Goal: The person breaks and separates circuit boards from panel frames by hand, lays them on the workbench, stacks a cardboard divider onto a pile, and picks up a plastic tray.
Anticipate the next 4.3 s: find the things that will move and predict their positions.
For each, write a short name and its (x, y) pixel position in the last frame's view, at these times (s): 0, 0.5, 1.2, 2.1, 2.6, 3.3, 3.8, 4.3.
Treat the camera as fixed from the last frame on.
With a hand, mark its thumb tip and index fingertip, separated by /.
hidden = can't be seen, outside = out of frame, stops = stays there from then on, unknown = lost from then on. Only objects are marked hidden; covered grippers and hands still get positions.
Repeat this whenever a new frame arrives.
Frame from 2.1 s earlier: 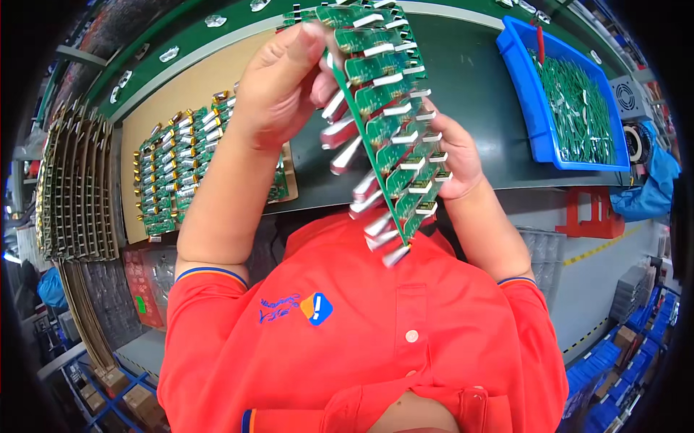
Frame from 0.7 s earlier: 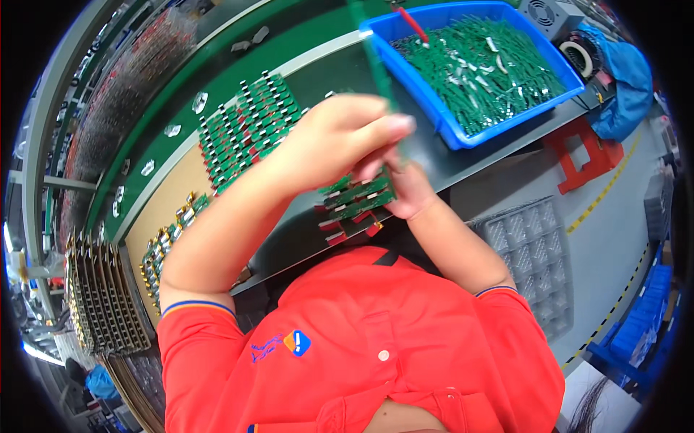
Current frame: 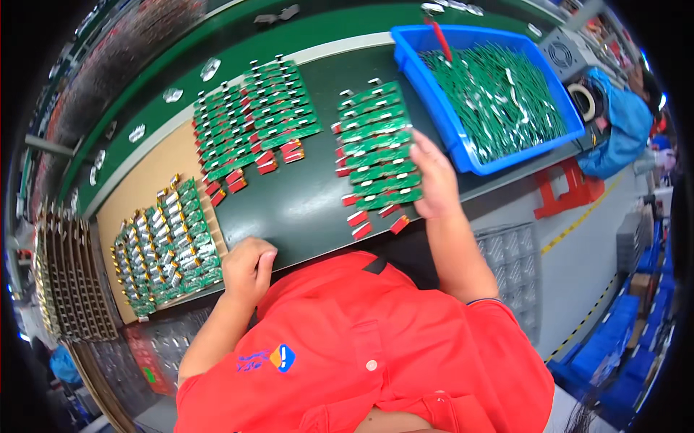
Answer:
green circuit board panel with batteries: (376, 149) (384, 108) (379, 76) (339, 76) stops
green circuit board panel with batteries: (193, 236) (193, 236) (193, 236) (193, 236) (168, 236) (117, 153) (398, 118) (542, 125)
left hand: (277, 256)/(277, 255) (296, 279)/(294, 271) (301, 271)/(299, 264) (243, 288)/(208, 250) (179, 267)/(164, 253) (57, 147)/(70, 142) outside/(386, 9) (505, 53)/(501, 48)
right hand: (412, 147)/(402, 130) (401, 93)/(399, 83) (389, 64)/(389, 56) (333, 92)/(322, 78) (332, 90)/(325, 79) (336, 84)/(329, 74) (523, 121)/(369, 86) (602, 162)/(538, 89)

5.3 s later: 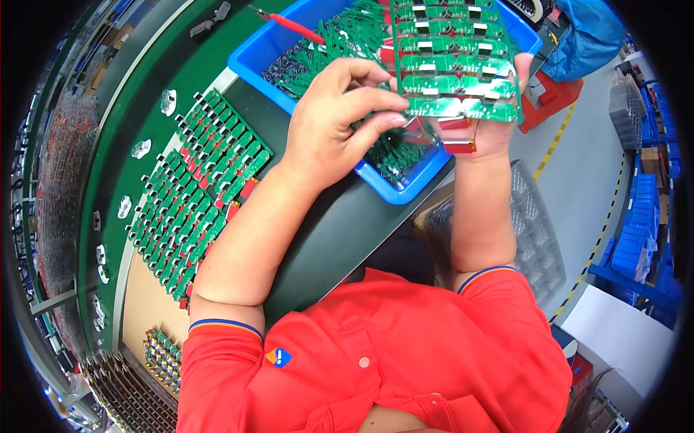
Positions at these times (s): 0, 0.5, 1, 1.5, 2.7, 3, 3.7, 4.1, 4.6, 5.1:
green circuit board panel with batteries: (455, 52) (451, 81) (453, 86) (451, 87) (431, 71) (432, 73) (438, 71) (435, 82) (433, 83) (421, 81)
left hand: (394, 121)/(401, 106) (386, 93)/(379, 89) (363, 68)/(357, 59) (366, 79)/(367, 73) (359, 74)/(354, 61) (363, 71)/(355, 54) (364, 72)/(361, 65) (366, 74)/(344, 52) (360, 72)/(355, 55) (337, 54)/(328, 45)
right hand: (535, 60)/(453, 20) (524, 47)/(459, 17) (534, 51)/(457, 8) (539, 64)/(453, 12) (528, 61)/(415, 29) (530, 66)/(422, 30) (522, 55)/(421, 27) (536, 68)/(446, 32) (527, 41)/(424, 4) (521, 63)/(431, 40)

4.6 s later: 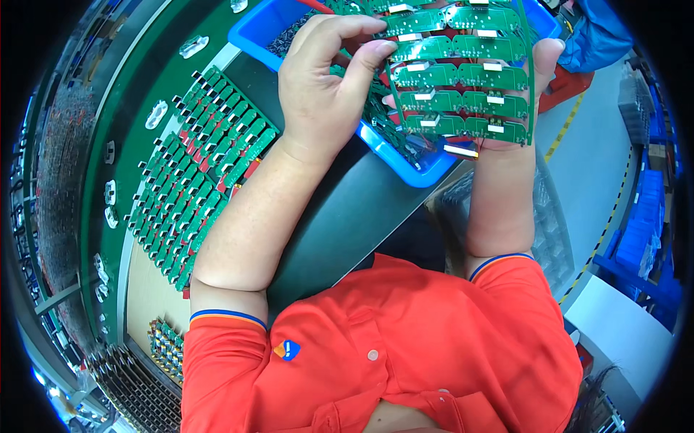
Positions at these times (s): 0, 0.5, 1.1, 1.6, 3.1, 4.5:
green circuit board panel with batteries: (458, 61) (442, 58) (429, 46) (424, 37) (460, 21) (446, 20)
left hand: (378, 44)/(372, 25) (351, 25)/(341, 15) (344, 22)/(333, 11) (328, 12)/(316, 0) (425, 80)/(425, 68) (413, 55)/(414, 39)
right hand: (561, 27)/outside (550, 49)/(454, 15) (543, 32)/(390, 10) (543, 35)/(388, 14) (535, 21)/outside (523, 21)/(421, 1)

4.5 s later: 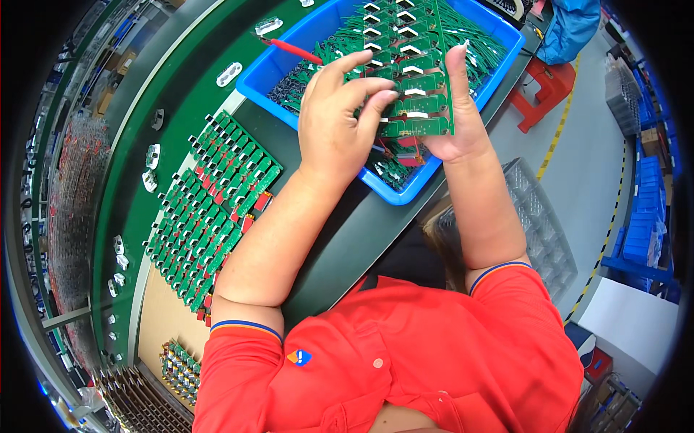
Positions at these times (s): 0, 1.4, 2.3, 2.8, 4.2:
green circuit board panel with batteries: (408, 60) (400, 67) (406, 111) (408, 97) (401, 71)
left hand: (385, 95)/(384, 81) (381, 92)/(377, 81) (374, 80)/(373, 66) (364, 55)/(364, 44) (358, 16)/(355, 8)
right hand: (469, 46)/(388, 46) (457, 50)/(384, 53) (451, 46)/(378, 48) (451, 53)/(374, 61) (468, 56)/(374, 59)

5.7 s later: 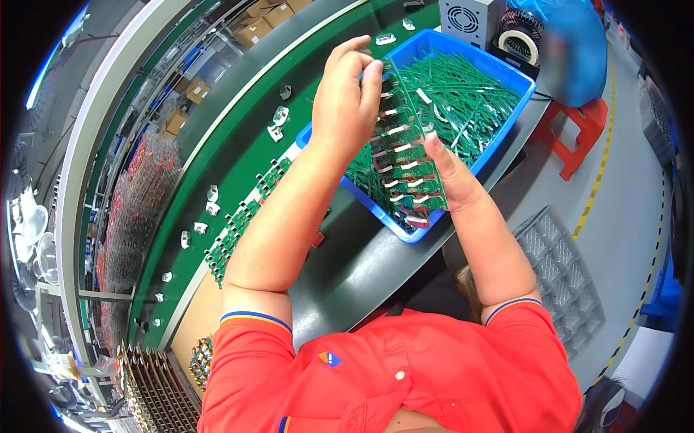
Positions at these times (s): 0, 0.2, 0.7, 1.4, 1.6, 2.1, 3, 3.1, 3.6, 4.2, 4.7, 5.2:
green circuit board panel with batteries: (401, 139) (408, 139) (410, 136) (408, 128) (409, 122) (405, 131) (408, 131) (407, 130) (409, 132) (412, 142) (409, 149) (411, 151)
left hand: (379, 66)/(373, 69) (398, 88)/(387, 85) (406, 117)/(400, 111) (419, 140)/(412, 135) (419, 140)/(413, 136) (411, 171)/(411, 164) (416, 162)/(417, 164) (416, 160)/(414, 162) (428, 180)/(419, 177) (428, 204)/(423, 195) (403, 190)/(398, 186) (396, 174)/(388, 168)
right hand: (435, 130)/(386, 130) (438, 124)/(387, 130) (440, 118)/(386, 128) (439, 118)/(388, 129) (437, 118)/(387, 126) (441, 114)/(389, 118) (437, 118)/(393, 112) (436, 120)/(394, 111) (436, 117)/(393, 117) (437, 118)/(397, 122) (430, 114)/(393, 123) (436, 116)/(396, 127)

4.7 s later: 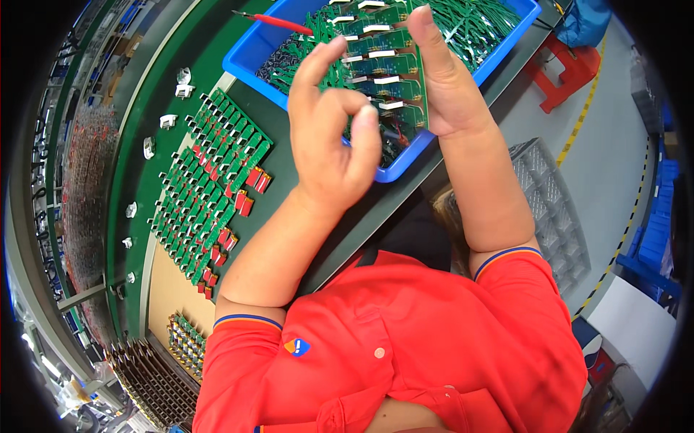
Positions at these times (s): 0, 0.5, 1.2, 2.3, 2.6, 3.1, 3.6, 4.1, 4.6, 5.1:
green circuit board panel with batteries: (382, 52) (383, 56) (363, 12) hidden hidden hidden hidden hidden hidden hidden
left hand: (373, 111)/(365, 106) (360, 88)/(348, 81) (241, 7)/outside (298, 428)/(272, 425) outside (348, 430)/(316, 420) (374, 411)/(347, 395) (392, 402)/(368, 384) (387, 397)/(366, 377) (381, 387)/(363, 366)
right hand: (418, 1)/(355, 19) (426, 7)/(360, 24) (356, 6)/outside unknown

